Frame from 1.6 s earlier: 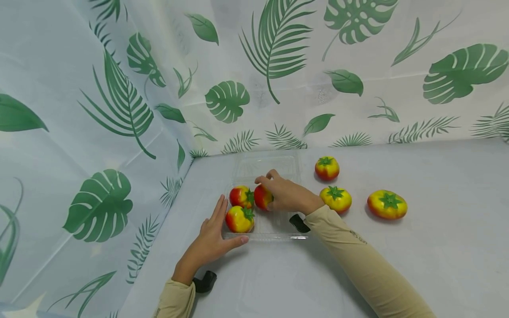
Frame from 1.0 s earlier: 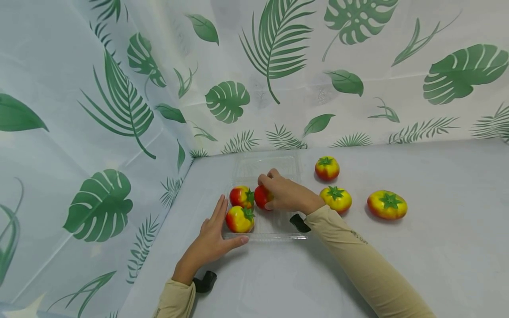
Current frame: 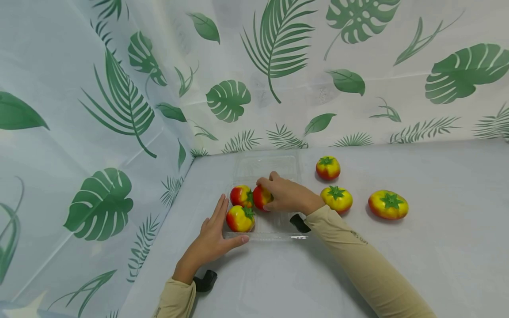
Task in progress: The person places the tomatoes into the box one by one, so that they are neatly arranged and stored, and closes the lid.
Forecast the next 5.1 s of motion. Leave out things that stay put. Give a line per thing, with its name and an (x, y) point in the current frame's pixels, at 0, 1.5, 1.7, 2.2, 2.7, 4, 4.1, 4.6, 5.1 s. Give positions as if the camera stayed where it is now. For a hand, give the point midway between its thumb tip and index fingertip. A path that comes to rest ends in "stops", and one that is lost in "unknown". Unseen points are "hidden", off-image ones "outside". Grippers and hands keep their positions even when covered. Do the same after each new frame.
right hand: (269, 197) (275, 183) (278, 180) (283, 172) (301, 172) (372, 196) (376, 199) (388, 204) (390, 196)

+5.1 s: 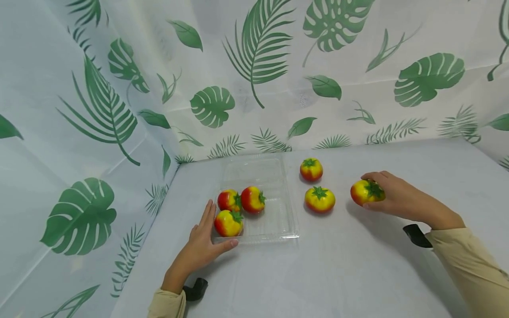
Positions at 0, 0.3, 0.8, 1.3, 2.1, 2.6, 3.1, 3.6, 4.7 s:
red and yellow tomato: (367, 193) (362, 185) (331, 183) (297, 191) (256, 206) (254, 213) (251, 219) stops
right hand: (369, 193) (363, 184) (334, 183) (302, 191) (261, 205) (258, 212) (257, 219) (257, 220) (263, 209)

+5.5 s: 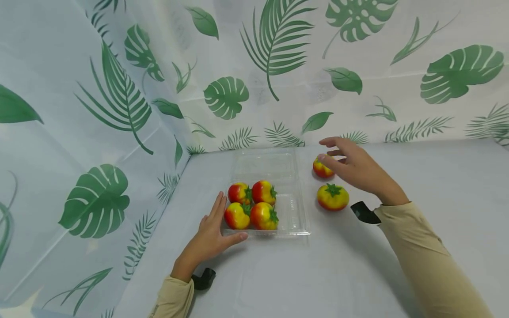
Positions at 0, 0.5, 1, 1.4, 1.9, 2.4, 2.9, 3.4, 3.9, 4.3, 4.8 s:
red and yellow tomato: (324, 168) (324, 168) (325, 166) (329, 167) (331, 168) (338, 167) (328, 160) (299, 176) (288, 185) (286, 193) (286, 193)
right hand: (326, 152) (346, 154) (335, 166) (336, 167) (340, 169) (342, 162) (334, 158) (305, 173) (291, 188) (291, 195) (292, 195)

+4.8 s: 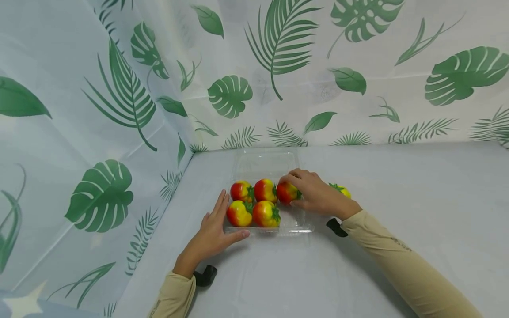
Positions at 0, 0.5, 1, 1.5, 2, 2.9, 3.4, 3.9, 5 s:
red and yellow tomato: (340, 192) (340, 192) (340, 192) (340, 192) (340, 192) (336, 195) (322, 189) (296, 196) (291, 214)
right hand: (294, 194) (294, 192) (296, 185) (305, 179) (329, 186) (336, 197) (324, 187) (300, 195) (296, 215)

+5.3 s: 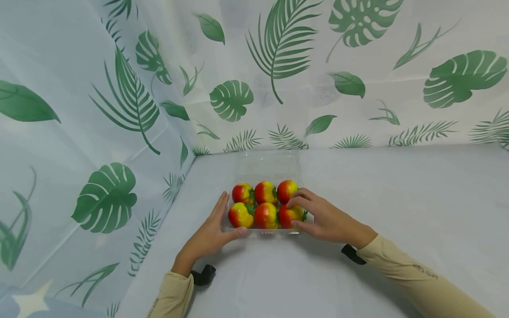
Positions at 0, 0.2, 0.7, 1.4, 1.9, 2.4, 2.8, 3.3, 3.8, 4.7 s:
clear plastic box with hinged lid: (269, 194) (269, 194) (269, 194) (268, 193) (268, 184) (266, 199) (266, 203) stops
left hand: (245, 209) (238, 200) (236, 185) (240, 178) (240, 178) (239, 183) (238, 185) (232, 201) (233, 218) (233, 219)
right hand: (297, 218) (298, 215) (317, 175) (311, 180) (315, 173) (315, 180) (316, 187) (314, 187) (315, 189) (314, 218)

